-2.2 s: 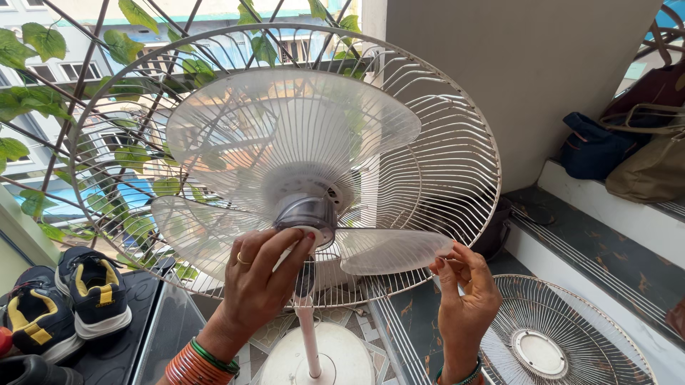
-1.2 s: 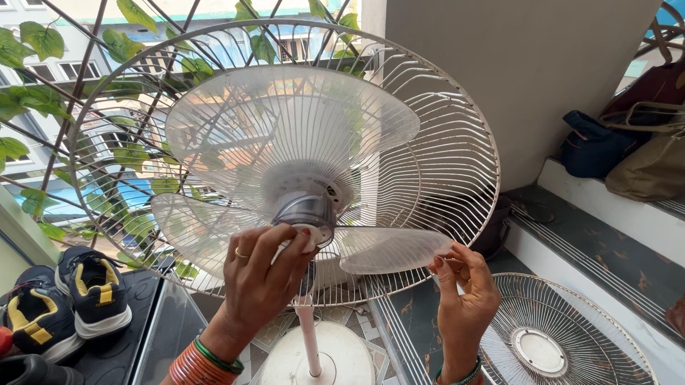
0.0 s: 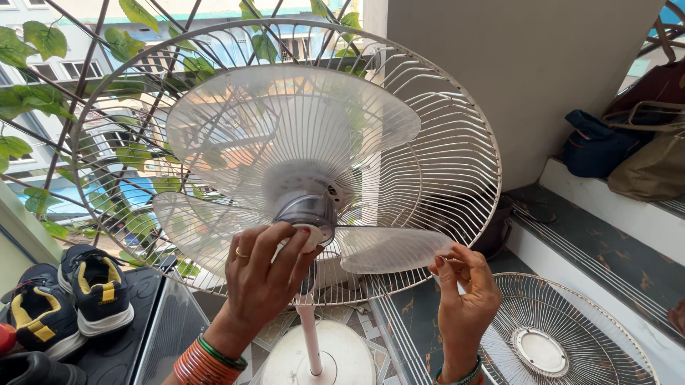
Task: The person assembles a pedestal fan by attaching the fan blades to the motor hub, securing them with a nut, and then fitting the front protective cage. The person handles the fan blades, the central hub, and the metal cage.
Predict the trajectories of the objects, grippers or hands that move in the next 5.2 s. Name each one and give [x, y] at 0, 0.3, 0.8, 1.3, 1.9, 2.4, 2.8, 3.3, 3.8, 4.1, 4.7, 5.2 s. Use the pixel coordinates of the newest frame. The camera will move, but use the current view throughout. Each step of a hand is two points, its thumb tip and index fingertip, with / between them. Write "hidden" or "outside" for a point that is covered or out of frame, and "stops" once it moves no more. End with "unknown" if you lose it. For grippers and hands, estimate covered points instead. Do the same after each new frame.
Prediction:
translucent three-blade fan propeller: [305, 205] [303, 206] [305, 208] [304, 206] [305, 206] [335, 218] stops
small white blade cap nut: [305, 236] [303, 235] [304, 236] [303, 235] [320, 251] [345, 360] [459, 375] hidden hidden hidden hidden hidden
left hand: [315, 251]/[305, 228] [305, 273]/[317, 249] [306, 267]/[316, 244] [307, 260]/[314, 238] [313, 270]/[310, 261] [358, 371]/[335, 343] outside outside [296, 379]/[284, 349] [197, 335]/[168, 315] [233, 305]/[187, 278] [226, 304]/[190, 277]
right hand: [441, 258]/[449, 246] [440, 258]/[447, 248] [441, 259]/[449, 248] [438, 259]/[449, 247] [438, 260]/[450, 246] [400, 338]/[396, 303] [462, 370]/[455, 365] outside outside [442, 380]/[442, 366] [427, 268]/[445, 241] [392, 245]/[401, 240]

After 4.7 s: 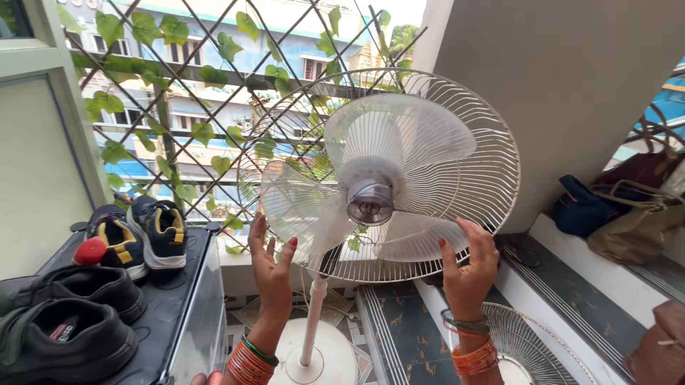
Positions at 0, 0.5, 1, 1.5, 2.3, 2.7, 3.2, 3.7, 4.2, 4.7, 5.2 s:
left hand: [294, 241]/[262, 214] [286, 241]/[260, 216] [288, 247]/[270, 224] [331, 220]/[316, 189] [351, 201]/[357, 187] [344, 197]/[352, 189] [327, 205]/[337, 202] [295, 202]/[310, 198] [302, 238]/[316, 232] [338, 241]/[326, 226] [360, 224]/[341, 197]
right hand: [444, 236]/[461, 217] [419, 220]/[426, 218] [425, 214]/[429, 209] [425, 210]/[428, 203] [446, 209]/[459, 205] [457, 210]/[473, 200] [453, 180]/[474, 164] [422, 252]/[413, 249] [424, 214]/[431, 193] [407, 219]/[411, 216] [410, 209]/[413, 205]

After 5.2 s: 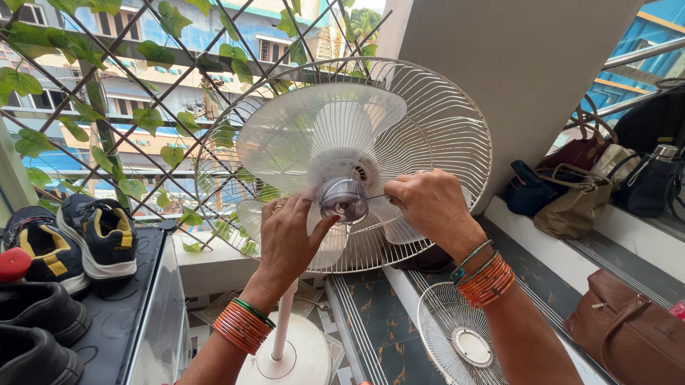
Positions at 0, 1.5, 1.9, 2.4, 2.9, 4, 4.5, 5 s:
translucent three-blade fan propeller: [344, 199] [345, 208] [359, 281] [428, 363] [442, 373] [482, 326] stops
rear wire fan cage: [345, 171] [345, 171] [345, 171] [345, 171] [345, 171] [345, 171] [345, 171] [371, 156]
left hand: [337, 217]/[315, 189] [313, 234]/[325, 211] [317, 304]/[325, 278] [394, 364]/[404, 352] [434, 356]/[428, 342] [418, 358]/[415, 347] [350, 265]/[345, 243] [341, 186]/[364, 167]
right hand: [388, 200]/[391, 195] [410, 124]/[421, 113] [491, 224]/[504, 216] outside outside unknown

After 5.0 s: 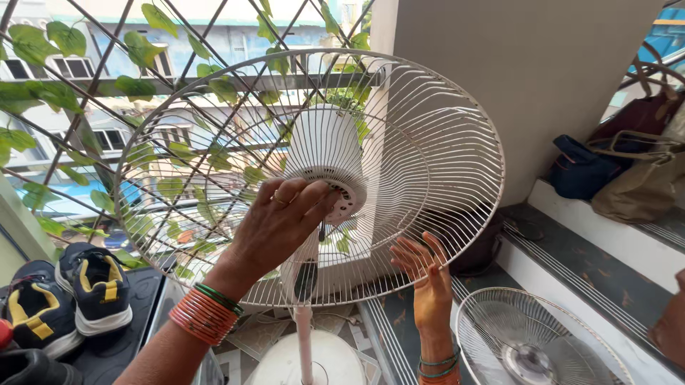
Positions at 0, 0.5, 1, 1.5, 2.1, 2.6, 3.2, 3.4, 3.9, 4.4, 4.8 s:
white lobed cage lock nut: [324, 200] [327, 200] [323, 201] [324, 202] [321, 205] [319, 205] [319, 206] [317, 206] [314, 208] [313, 214] [314, 216]
left hand: [315, 217]/[334, 194] [315, 208]/[333, 191] [323, 203]/[320, 195] [344, 207]/[310, 201] [318, 219]/[318, 192] [341, 216]/[306, 210] [326, 212]/[316, 201] [337, 205]/[314, 194] [316, 218]/[324, 195] [334, 229]/[302, 220] [324, 237]/[300, 216]
right hand: [438, 261]/[429, 232] [450, 270]/[426, 244] [452, 267]/[427, 243] [452, 268]/[428, 244] [456, 269]/[430, 244] [458, 268]/[431, 243] [458, 267]/[431, 242] [460, 267]/[432, 242] [460, 267]/[431, 241] [458, 263]/[430, 241] [458, 261]/[428, 240]

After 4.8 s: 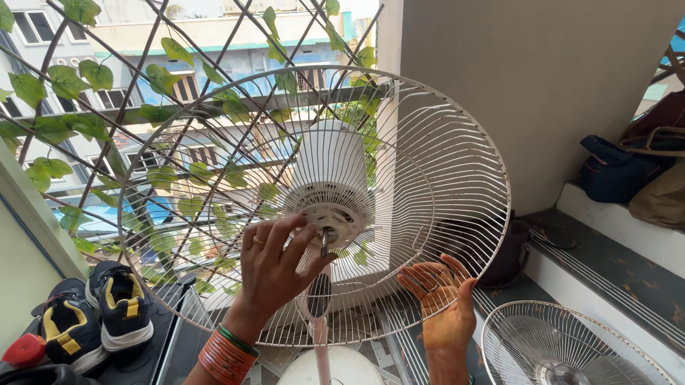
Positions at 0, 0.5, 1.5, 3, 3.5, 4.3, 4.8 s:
rear wire fan cage: [327, 215] [338, 217] [327, 210] [326, 210] [353, 206] [330, 212] [333, 211]
white lobed cage lock nut: [325, 232] [332, 247] stops
left hand: [332, 254]/[308, 233] [197, 209]/[133, 184] [239, 304]/[255, 292] [279, 280]/[293, 276] [282, 277]/[294, 276] [268, 281]/[275, 278] [273, 281]/[283, 275]
right hand: [475, 279]/[444, 256] [474, 278]/[444, 256] [470, 199]/[456, 196] [389, 93]/[385, 95] [369, 108]/[385, 49] [442, 165]/[439, 146] [444, 165]/[444, 142]

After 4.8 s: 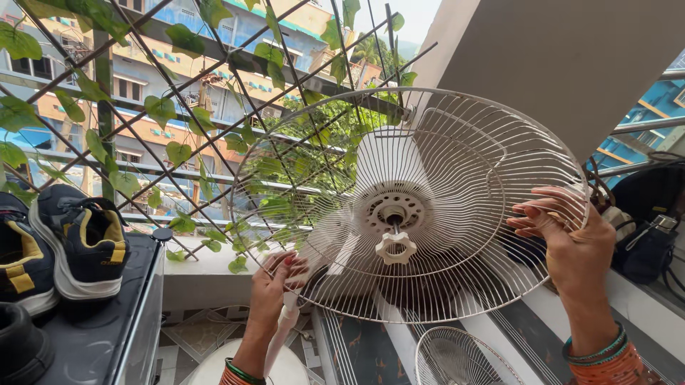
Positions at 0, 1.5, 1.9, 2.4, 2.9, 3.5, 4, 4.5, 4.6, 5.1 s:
left hand: [287, 260]/[295, 256] [285, 258]/[291, 250] [285, 260]/[293, 255] [284, 258]/[291, 254] [287, 261]/[295, 258] [306, 271]/[313, 271] [307, 270]/[313, 271] [287, 257]/[292, 255] [285, 255]/[290, 253] [282, 256]/[286, 254]
right hand: [532, 206]/[536, 189] [540, 207]/[541, 191] [532, 203]/[531, 187] [538, 209]/[538, 193] [533, 198]/[531, 181] [545, 180]/[536, 165] [544, 171]/[537, 156] [544, 207]/[543, 191] [543, 210]/[542, 193] [533, 206]/[533, 191]

